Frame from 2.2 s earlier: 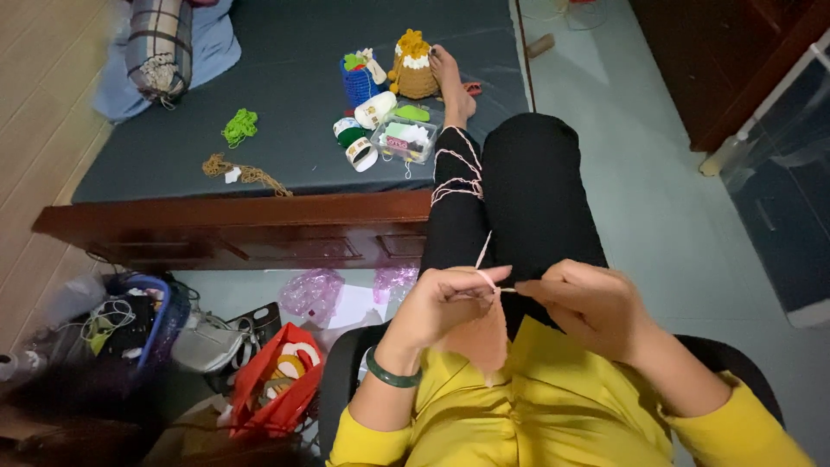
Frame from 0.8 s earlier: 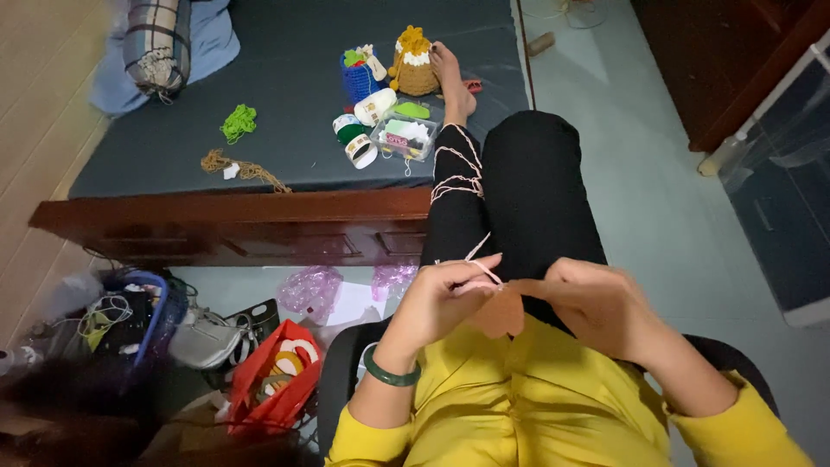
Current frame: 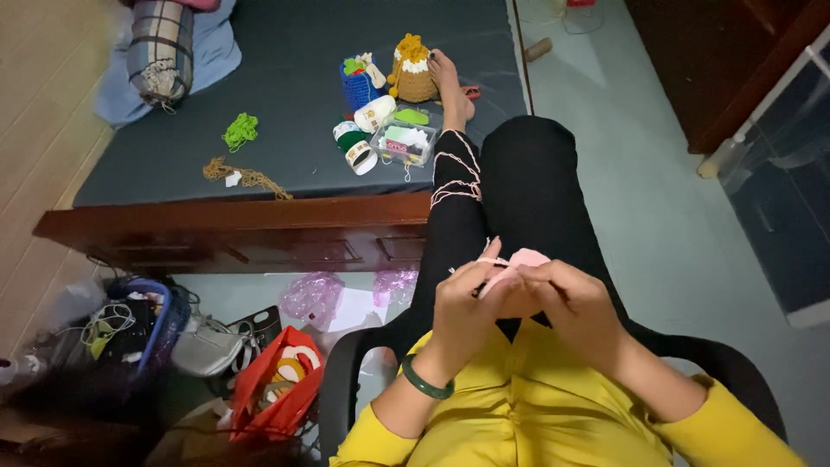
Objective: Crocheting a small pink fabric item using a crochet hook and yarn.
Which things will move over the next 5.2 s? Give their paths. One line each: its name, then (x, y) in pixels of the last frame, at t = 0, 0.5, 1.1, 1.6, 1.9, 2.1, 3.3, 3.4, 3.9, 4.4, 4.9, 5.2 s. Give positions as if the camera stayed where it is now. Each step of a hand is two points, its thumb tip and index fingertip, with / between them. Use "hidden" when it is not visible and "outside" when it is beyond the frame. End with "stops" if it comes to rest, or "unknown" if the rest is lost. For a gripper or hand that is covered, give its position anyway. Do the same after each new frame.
pink crochet piece: (519, 279) (501, 292) (508, 317) (509, 315) (511, 314) (515, 316) (515, 322) (515, 322) (515, 301) (500, 336) (499, 337) (509, 304)
yellow-handled crochet hook: (539, 285) (540, 278) (525, 285) (537, 283) (538, 287) (540, 281) (528, 283) (529, 283) (533, 283) (526, 296) (538, 302) (539, 295)
left hand: (519, 277)/(512, 278) (498, 281)/(502, 275) (508, 293)/(499, 290) (511, 292)/(505, 281) (507, 293)/(503, 271) (513, 296)/(505, 279) (504, 304)/(504, 269) (501, 304)/(501, 277) (518, 287)/(532, 271) (494, 305)/(510, 291) (495, 309)/(503, 312) (502, 289)/(504, 279)
right hand: (528, 278)/(513, 277) (544, 279)/(518, 279) (537, 288)/(514, 275) (537, 285)/(525, 271) (532, 286)/(526, 283) (543, 284)/(536, 283) (542, 285)/(518, 267) (533, 288)/(518, 273) (535, 277)/(512, 256) (544, 292)/(506, 296) (563, 302)/(539, 307) (540, 298)/(534, 302)

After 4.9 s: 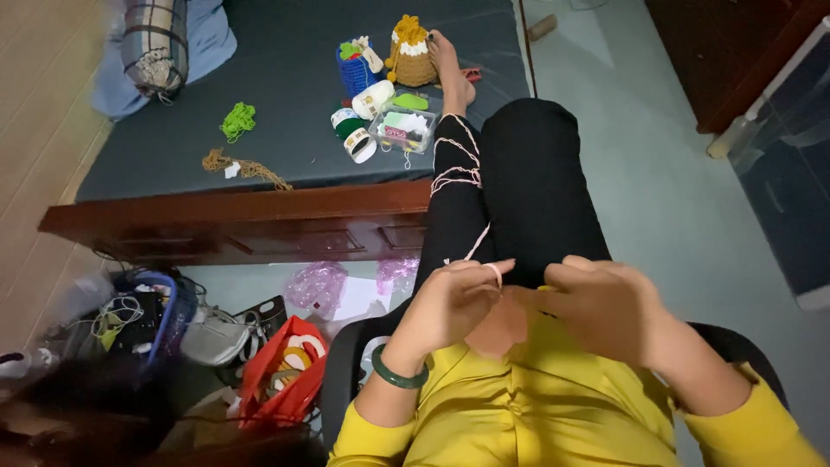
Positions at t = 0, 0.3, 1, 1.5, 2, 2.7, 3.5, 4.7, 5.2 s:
pink crochet piece: (499, 324) (510, 290) (499, 296) (509, 310) (518, 313) (519, 308) (497, 312) (488, 323) (485, 324)
yellow-handled crochet hook: (539, 288) (541, 281) (544, 264) hidden hidden (528, 268) (524, 267) (525, 280) (524, 282)
left hand: (495, 296)/(503, 299) (502, 275)/(504, 265) (498, 274)/(499, 240) (509, 288)/(505, 291) (508, 298)/(503, 295) (515, 269)/(508, 245) (499, 285)/(497, 240) (490, 297)/(501, 272) (490, 298)/(502, 262)
right hand: (565, 288)/(541, 293) (541, 284)/(536, 288) (539, 265)/(530, 259) (545, 278)/(515, 277) (544, 281)/(501, 270) (529, 270)/(511, 260) (537, 266)/(527, 268) (539, 276)/(528, 282) (536, 279)/(527, 286)

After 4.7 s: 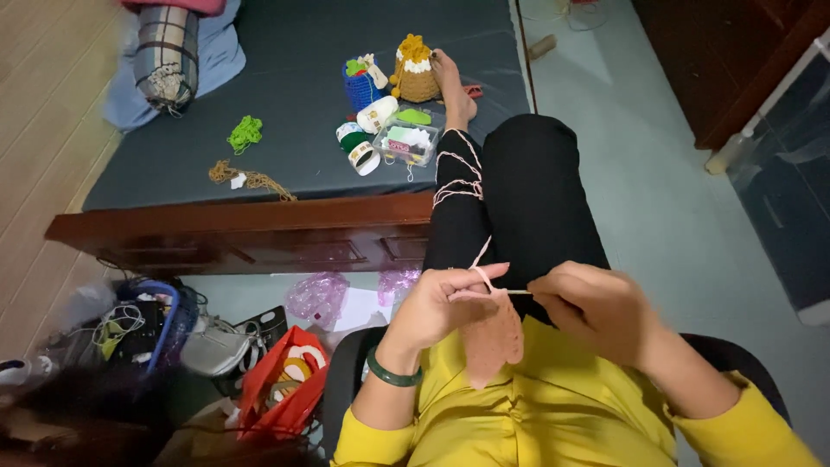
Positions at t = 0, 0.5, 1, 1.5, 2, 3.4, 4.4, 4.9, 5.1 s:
pink crochet piece: (490, 335) (487, 335) (510, 329) (519, 321) (518, 302) (517, 317) (490, 331) (512, 327) (506, 337)
left hand: (493, 309)/(504, 284) (492, 310)/(504, 274) (514, 303)/(503, 303) (514, 290)/(493, 239) (518, 286)/(509, 249) (502, 286)/(460, 218) (488, 300)/(481, 234) (503, 299)/(499, 240) (510, 303)/(514, 269)
right hand: (540, 287)/(529, 294) (537, 290)/(529, 297) (531, 288)/(520, 287) (534, 295)/(517, 276) (532, 284)/(520, 266) (542, 281)/(520, 268) (550, 285)/(527, 283) (544, 298)/(516, 285) (541, 299)/(514, 285)

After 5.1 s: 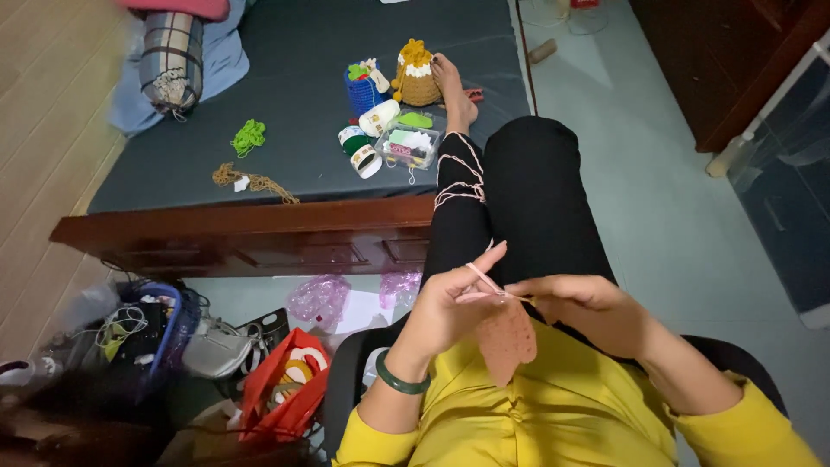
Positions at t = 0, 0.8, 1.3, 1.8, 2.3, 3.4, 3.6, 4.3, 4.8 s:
pink crochet piece: (506, 337) (511, 335) (487, 349) (487, 358) (510, 333) (499, 324) (498, 319) (512, 309) (502, 282)
yellow-handled crochet hook: (529, 300) (522, 279) (522, 295) (535, 310) (532, 284) (539, 282) (547, 283) (526, 278) (527, 278)
left hand: (510, 304)/(514, 270) (510, 298)/(493, 248) (495, 312)/(503, 288) (494, 326)/(505, 317) (510, 313)/(517, 293) (497, 291)/(503, 256) (497, 292)/(503, 277) (506, 286)/(487, 239) (493, 279)/(502, 282)
right hand: (542, 301)/(515, 286) (549, 285)/(528, 281) (550, 286)/(522, 290) (552, 302)/(530, 298) (536, 283)/(513, 274) (553, 281)/(522, 277) (561, 279)/(524, 274) (538, 279)/(527, 264) (553, 282)/(522, 273)

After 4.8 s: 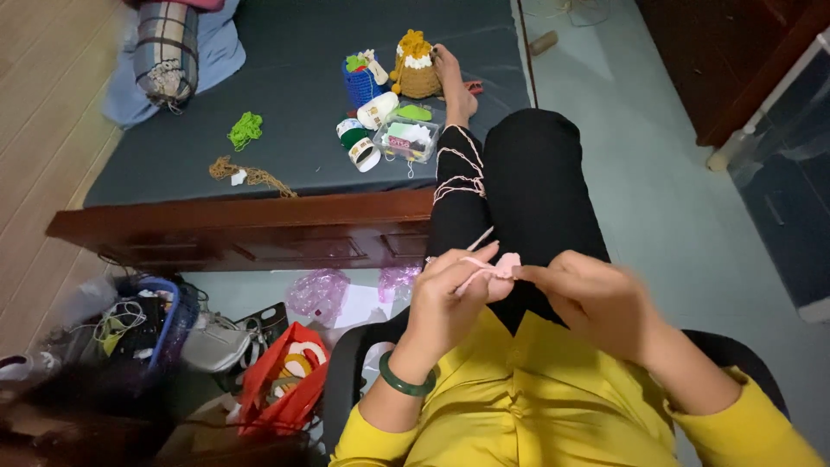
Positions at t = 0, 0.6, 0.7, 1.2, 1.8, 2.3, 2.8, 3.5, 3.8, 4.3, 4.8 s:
pink crochet piece: (501, 276) (510, 295) (508, 283) (503, 326) (510, 278) (494, 296) (516, 323) (503, 300) (519, 291) (504, 318) (486, 325)
left hand: (492, 274)/(501, 276) (516, 276)/(511, 279) (513, 272)/(515, 273) (496, 293)/(496, 299) (517, 272)/(510, 268) (492, 283)/(494, 277) (511, 303)/(508, 302) (497, 311)/(499, 257) (521, 288)/(521, 273) (508, 288)/(503, 251) (487, 293)/(491, 295)
right hand: (552, 277)/(521, 267) (536, 285)/(508, 263) (534, 283)/(508, 256) (547, 278)/(506, 276) (532, 269)/(513, 254) (542, 274)/(532, 278) (543, 279)/(516, 255) (549, 284)/(523, 280) (534, 280)/(508, 256) (533, 277)/(520, 271) (544, 278)/(523, 281)

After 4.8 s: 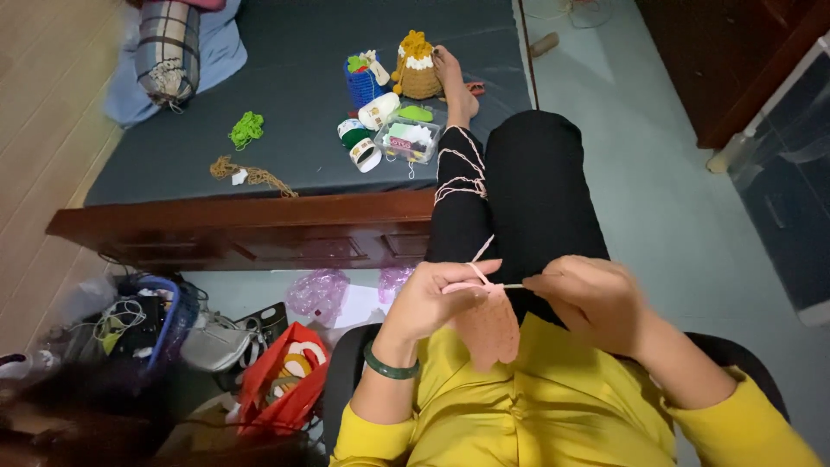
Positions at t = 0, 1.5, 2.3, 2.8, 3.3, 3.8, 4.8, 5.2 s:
pink crochet piece: (488, 326) (486, 325) (498, 298) (508, 311) (480, 325) (480, 329) (508, 298) (510, 296)
yellow-handled crochet hook: (521, 285) (521, 284) (519, 278) (525, 270) (543, 279) (517, 288) (535, 271) (541, 265)
left hand: (488, 294)/(492, 295) (498, 307)/(500, 303) (500, 289)/(498, 276) (513, 291)/(517, 261) (487, 290)/(502, 293) (490, 290)/(504, 303) (511, 286)/(505, 270) (512, 276)/(510, 256)
right hand: (545, 279)/(525, 281) (555, 273)/(527, 278) (535, 277)/(501, 259) (539, 270)/(520, 256) (554, 275)/(519, 276) (551, 282)/(517, 283) (539, 266)/(511, 252) (548, 267)/(525, 246)

